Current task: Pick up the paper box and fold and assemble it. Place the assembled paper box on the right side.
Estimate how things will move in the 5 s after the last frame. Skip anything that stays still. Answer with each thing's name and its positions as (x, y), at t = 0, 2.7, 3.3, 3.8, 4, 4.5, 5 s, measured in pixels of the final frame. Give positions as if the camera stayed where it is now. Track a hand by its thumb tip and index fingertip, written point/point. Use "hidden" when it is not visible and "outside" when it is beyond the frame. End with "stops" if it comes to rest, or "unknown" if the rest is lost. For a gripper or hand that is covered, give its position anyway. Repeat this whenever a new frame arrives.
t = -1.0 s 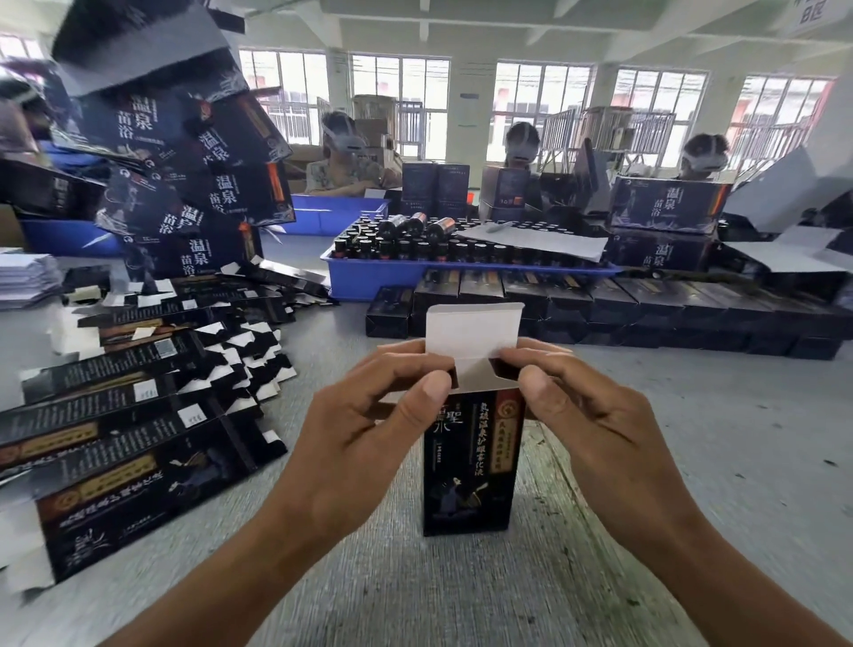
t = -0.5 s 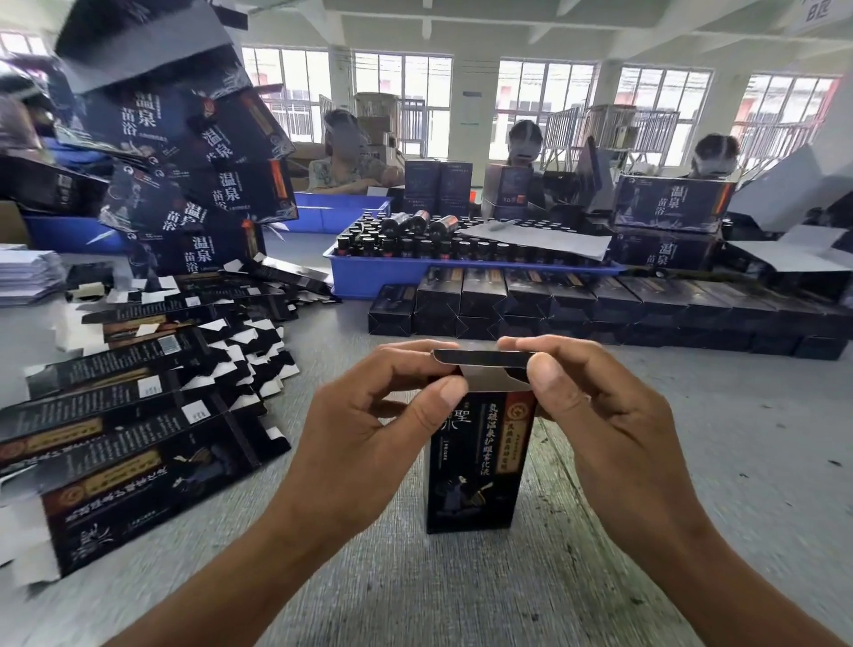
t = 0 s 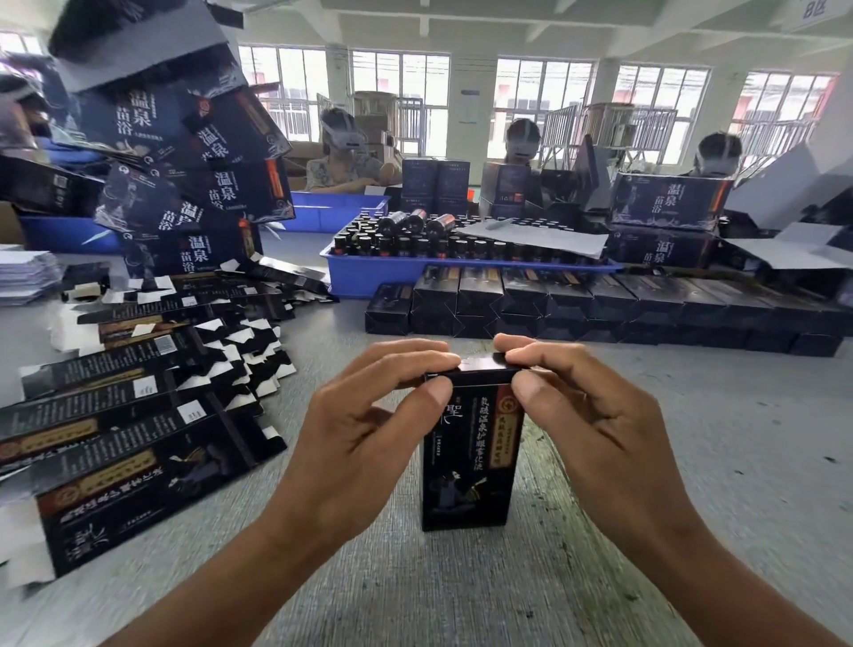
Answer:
black printed paper box: (140, 486) (131, 485) (129, 480) (260, 420) (367, 434) (392, 439) (455, 433)
left hand: (436, 386)/(462, 361) (266, 447)/(230, 390) (269, 446)/(235, 372) (369, 427)/(373, 338) (456, 465)/(458, 340) (474, 469)/(470, 329) (512, 505)/(515, 387)
right hand: (517, 382)/(507, 363) (449, 526)/(427, 503) (428, 489)/(416, 468) (444, 449)/(442, 417) (479, 398)/(457, 391) (476, 422)/(470, 431) (506, 398)/(494, 409)

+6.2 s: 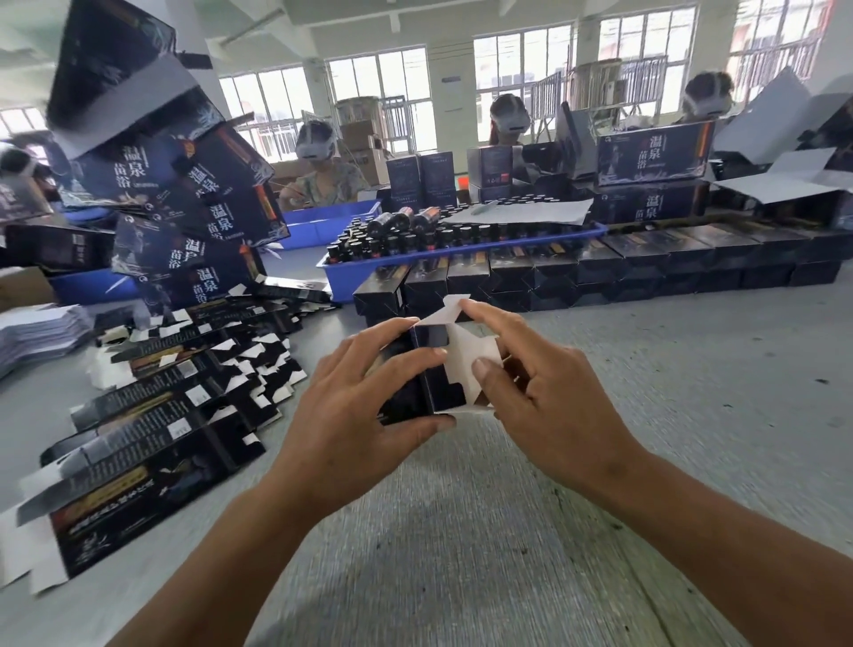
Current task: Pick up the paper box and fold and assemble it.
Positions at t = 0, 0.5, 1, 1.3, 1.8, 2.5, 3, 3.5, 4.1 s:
black printed paper box: (424, 374) (416, 377) (416, 373) (421, 372) (433, 378) (447, 383) (438, 332) (448, 402) (444, 411)
left hand: (449, 423)/(440, 348) (447, 425)/(435, 334) (440, 422)/(440, 357) (446, 418)/(444, 359) (460, 425)/(420, 316) (467, 418)/(436, 317) (390, 334)/(364, 301) (437, 383)/(421, 326) (414, 363)/(413, 352)
right hand: (476, 357)/(465, 291) (481, 356)/(452, 332) (458, 376)/(449, 334) (457, 375)/(469, 320) (456, 368)/(456, 348) (437, 387)/(462, 306) (482, 411)/(474, 359) (468, 359)/(458, 302) (480, 339)/(468, 300)

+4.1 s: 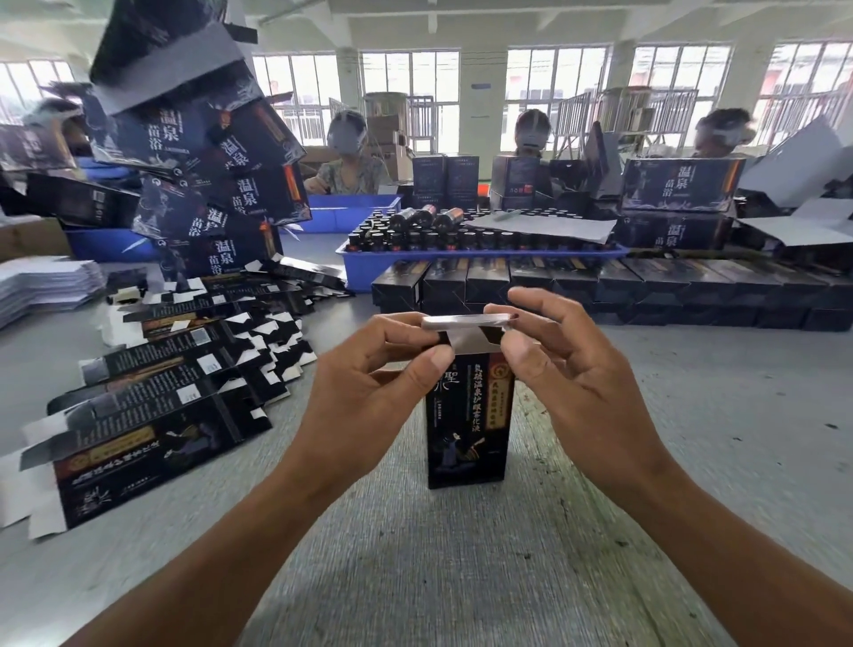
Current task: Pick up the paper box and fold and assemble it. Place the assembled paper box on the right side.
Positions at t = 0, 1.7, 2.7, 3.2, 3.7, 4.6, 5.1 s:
black printed paper box: (469, 407) hidden hidden hidden hidden hidden outside
black printed paper box: (139, 450) (139, 450) (139, 450) (138, 453) (138, 456) (411, 439) (473, 410)

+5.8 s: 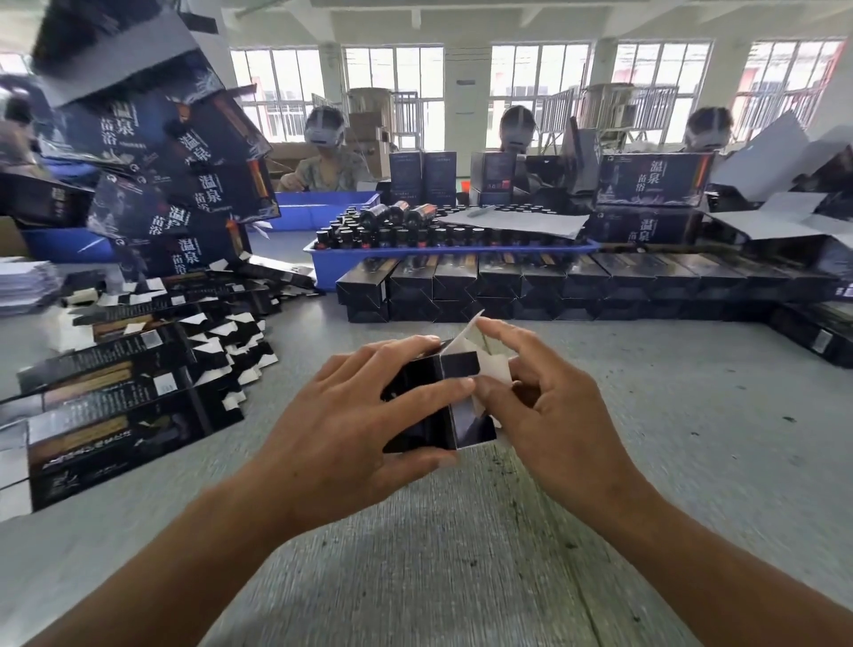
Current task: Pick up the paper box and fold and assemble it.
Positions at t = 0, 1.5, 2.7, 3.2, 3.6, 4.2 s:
black printed paper box: (433, 403) (417, 388) (437, 398) (428, 359) (430, 398) (441, 406)
left hand: (446, 452)/(456, 370) (428, 444)/(439, 379) (456, 456)/(444, 330) (388, 344)/(354, 309) (409, 378)/(391, 320) (407, 372)/(418, 346)
right hand: (474, 376)/(473, 312) (452, 409)/(469, 343) (448, 395)/(467, 323) (472, 433)/(470, 386) (455, 390)/(473, 300) (494, 362)/(485, 323)

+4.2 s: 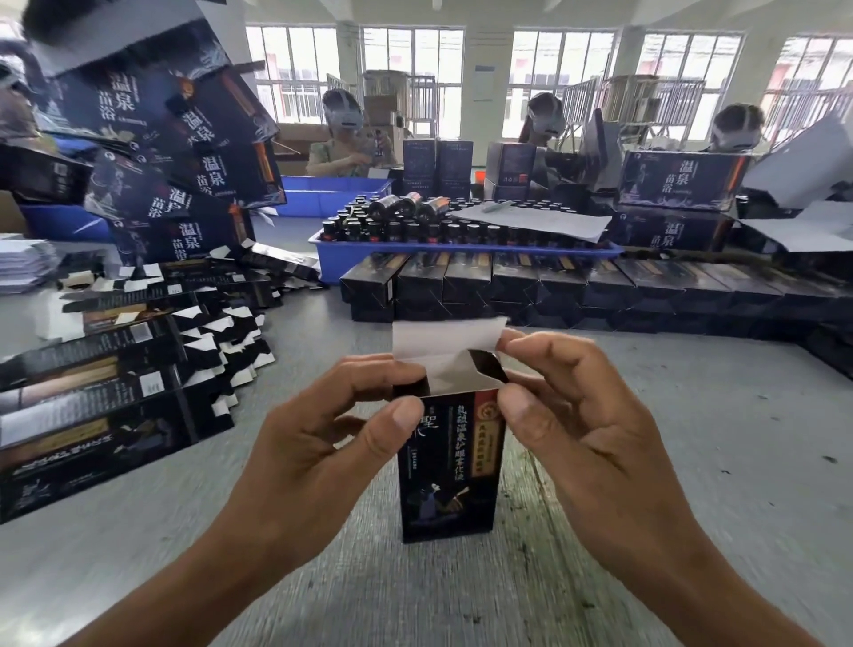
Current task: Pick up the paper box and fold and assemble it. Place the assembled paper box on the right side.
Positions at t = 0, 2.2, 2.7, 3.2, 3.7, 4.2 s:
black printed paper box: (450, 451) (596, 320) outside hidden hidden hidden
right hand: (515, 401)/(507, 356) (569, 378)/(591, 332) outside unknown

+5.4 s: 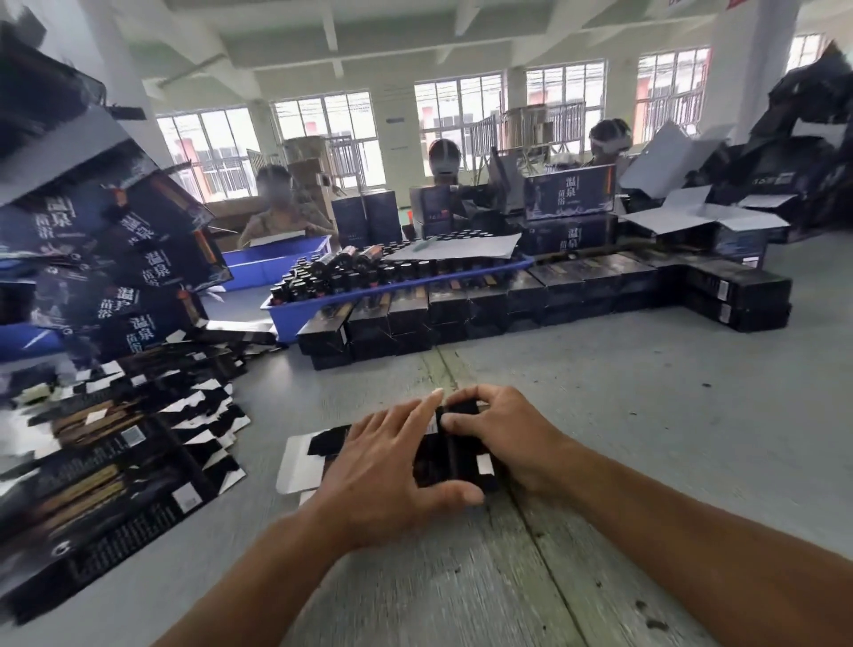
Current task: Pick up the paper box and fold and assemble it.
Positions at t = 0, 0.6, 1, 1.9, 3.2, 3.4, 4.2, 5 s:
black printed paper box: (393, 458) (395, 473) (397, 462) (382, 415) (393, 403) (395, 405) (390, 399) (402, 410)
left hand: (480, 491)/(443, 383) (458, 531)/(421, 402) (448, 523)/(401, 388) (428, 468)/(382, 371) (415, 447)/(399, 386) (412, 449)/(396, 369) (408, 443)/(402, 385) (419, 446)/(386, 353)
right hand: (440, 418)/(441, 405) (438, 439)/(433, 428) (432, 407)/(432, 410) (431, 389)/(423, 382) (434, 374)/(411, 345) (438, 374)/(411, 357) (419, 406)/(416, 351) (418, 401)/(415, 393)

